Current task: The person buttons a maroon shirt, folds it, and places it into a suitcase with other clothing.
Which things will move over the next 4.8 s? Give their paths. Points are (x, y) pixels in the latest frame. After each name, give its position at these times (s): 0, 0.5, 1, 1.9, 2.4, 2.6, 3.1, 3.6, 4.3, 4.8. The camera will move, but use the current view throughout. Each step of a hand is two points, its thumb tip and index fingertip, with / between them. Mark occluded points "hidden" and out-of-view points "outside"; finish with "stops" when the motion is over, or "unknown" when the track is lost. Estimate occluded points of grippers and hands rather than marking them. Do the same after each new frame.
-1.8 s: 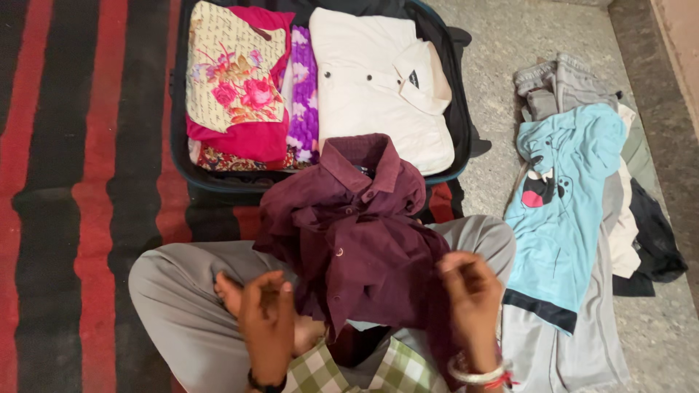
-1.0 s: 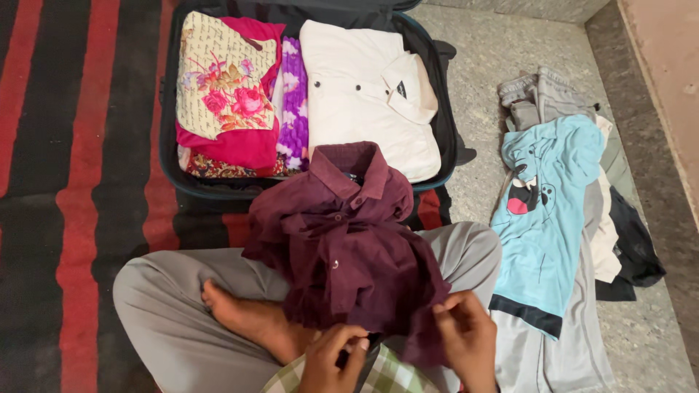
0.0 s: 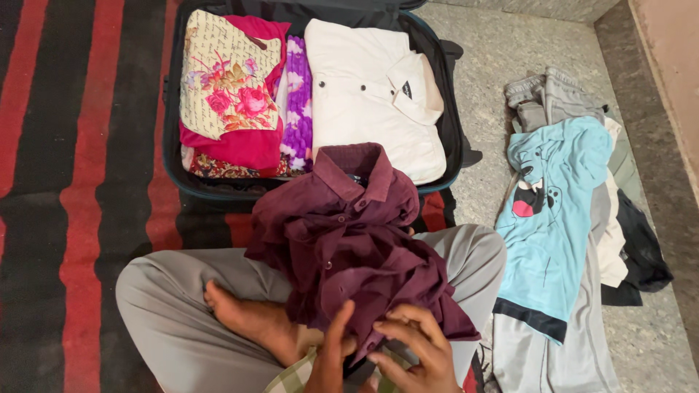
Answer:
left hand: (369, 367)/(343, 306) (333, 305)/(293, 275) (327, 312)/(329, 296) (350, 329)/(353, 318) (358, 340)/(351, 319) (356, 346)/(352, 324) (346, 345)/(353, 325) (346, 333)/(343, 322) (307, 307)/(308, 298) (243, 255)/(234, 250)
right hand: (380, 353)/(386, 327) (376, 353)/(373, 338) (376, 349)/(378, 333) (364, 329)/(363, 324) (364, 330)/(365, 327) (360, 332)/(368, 314) (359, 337)/(365, 319) (357, 339)/(363, 326) (413, 336)/(399, 318) (412, 353)/(398, 334)

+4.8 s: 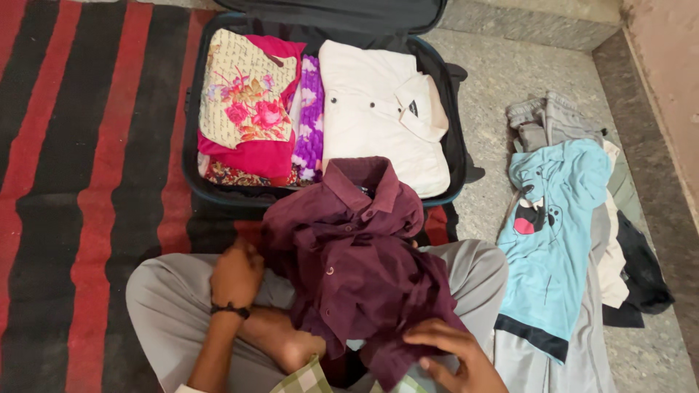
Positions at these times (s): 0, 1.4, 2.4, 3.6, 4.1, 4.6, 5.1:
maroon button-up shirt: (360, 262) (364, 264) (397, 259) (378, 259) stops
left hand: (258, 257)/(250, 251) (314, 294)/(292, 258) (172, 269)/(157, 255) (334, 309)/(324, 278) (346, 316)/(341, 296) (324, 337)/(322, 307) (336, 313)/(330, 298)
right hand: (422, 362)/(409, 341) (390, 288)/(394, 270) (493, 285)/(484, 283) (397, 311)/(394, 276) (367, 311)/(378, 274) (352, 326)/(364, 294) (368, 314)/(370, 297)

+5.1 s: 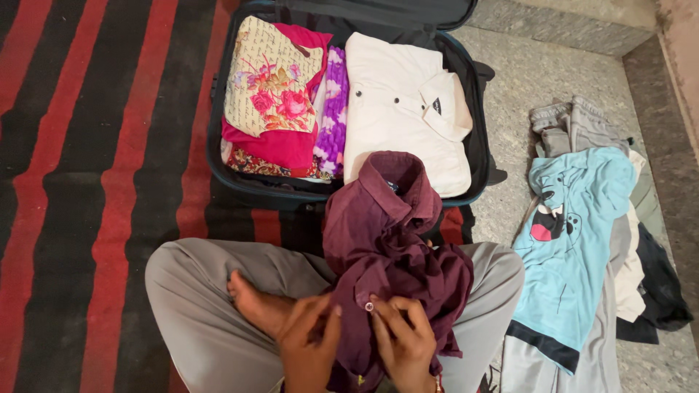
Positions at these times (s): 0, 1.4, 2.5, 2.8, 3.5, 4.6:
left hand: (344, 310)/(339, 295) (351, 315)/(353, 299) (354, 326)/(357, 313) (349, 327)/(360, 309) (342, 316)/(340, 306) (345, 342)/(343, 330)
right hand: (376, 312)/(379, 295) (365, 324)/(363, 310) (367, 323)/(367, 304) (366, 325)/(369, 307) (351, 337)/(361, 327) (366, 336)/(359, 324)

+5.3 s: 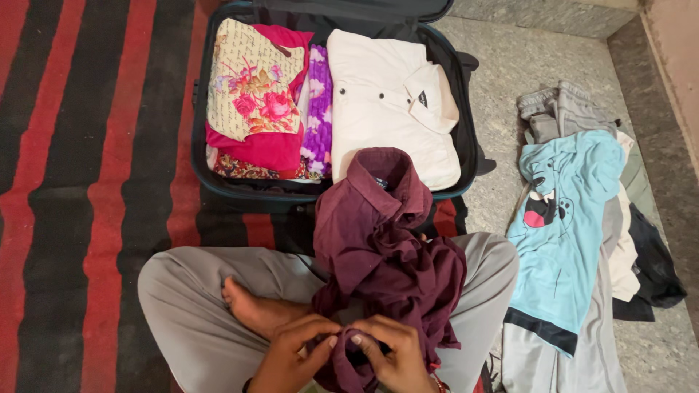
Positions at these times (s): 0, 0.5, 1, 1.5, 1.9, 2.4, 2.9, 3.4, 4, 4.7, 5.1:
maroon button-up shirt: (384, 258) (386, 256) (380, 261) (378, 252) (404, 245) (372, 204) (381, 96) (334, 158) (315, 196) (254, 177) (262, 159)
left hand: (335, 339)/(339, 327) (345, 348)/(343, 334) (276, 314)/(282, 295) (227, 290)/(225, 283) (347, 260)/(316, 216) (247, 102)/(252, 81) (158, 10)/outside (303, 266)/(306, 265) (271, 267)/(233, 205) (66, 221)/(47, 152) (53, 179)/(32, 119)
right hand: (356, 337)/(354, 328) (360, 336)/(357, 329) (445, 263)/(436, 260) (429, 211)/(431, 217) (519, 194)/(513, 185) (526, 203)/(516, 183) outside (454, 298)/(454, 284) (429, 262)/(428, 242) (532, 184)/(525, 188) (600, 171)/(605, 159)

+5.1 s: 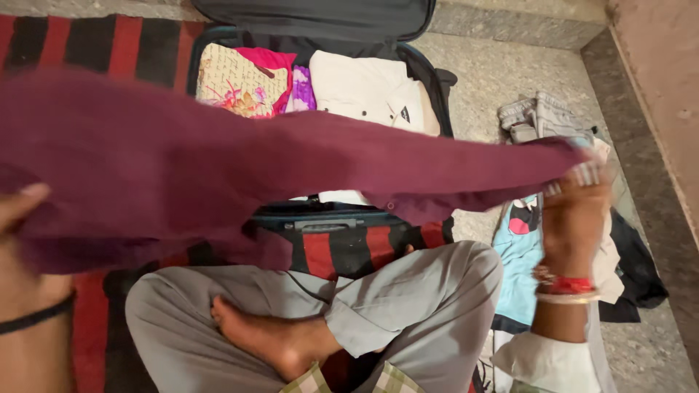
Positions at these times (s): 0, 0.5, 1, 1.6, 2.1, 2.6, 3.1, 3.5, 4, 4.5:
maroon button-up shirt: (251, 169) (295, 179) (300, 188) (309, 234) (315, 233) (324, 253) (337, 275) (337, 275) (329, 275) (324, 264)
left hand: (48, 194)/(28, 137) (159, 234)/(146, 198) (89, 227)/(92, 199) (156, 380)/(148, 352) (163, 377)/(156, 360) outside/(154, 371) outside outside/(188, 382) outside outside/(171, 389)
right hand: (580, 172)/(584, 160) (455, 230)/(459, 223) (554, 194)/(541, 203) (502, 325)/(511, 307) (470, 316)/(476, 323) (530, 345)/(535, 342) (531, 378)/(520, 362) (529, 355)/(526, 336) (521, 370)/(519, 361) (517, 328)/(514, 324)

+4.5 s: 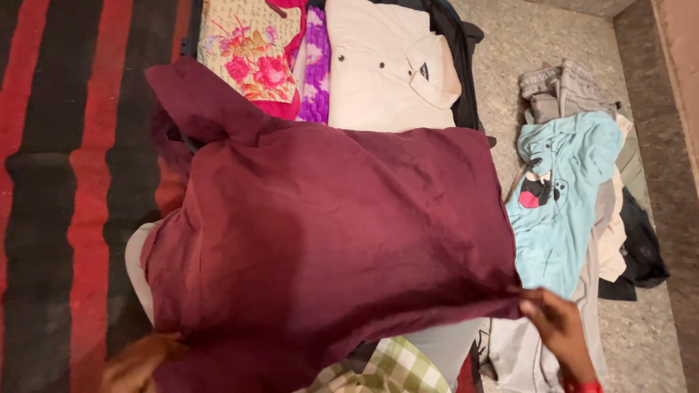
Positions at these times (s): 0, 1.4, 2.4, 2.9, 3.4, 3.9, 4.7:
maroon button-up shirt: (328, 235) (329, 219) (331, 211) (331, 208) (329, 209) (327, 207) (327, 229)
left hand: (155, 358)/(171, 349) (143, 334)/(145, 328) (200, 304)/(186, 280) (214, 302)/(165, 274) (152, 303)/(148, 285) (148, 315)/(146, 283) (96, 332)/(99, 323)
right hand: (519, 309)/(516, 305) (497, 239)/(510, 230) (332, 292)/(333, 288) (402, 258)/(402, 240) (493, 248)/(486, 231) (496, 265)/(503, 236) (543, 291)/(533, 292)

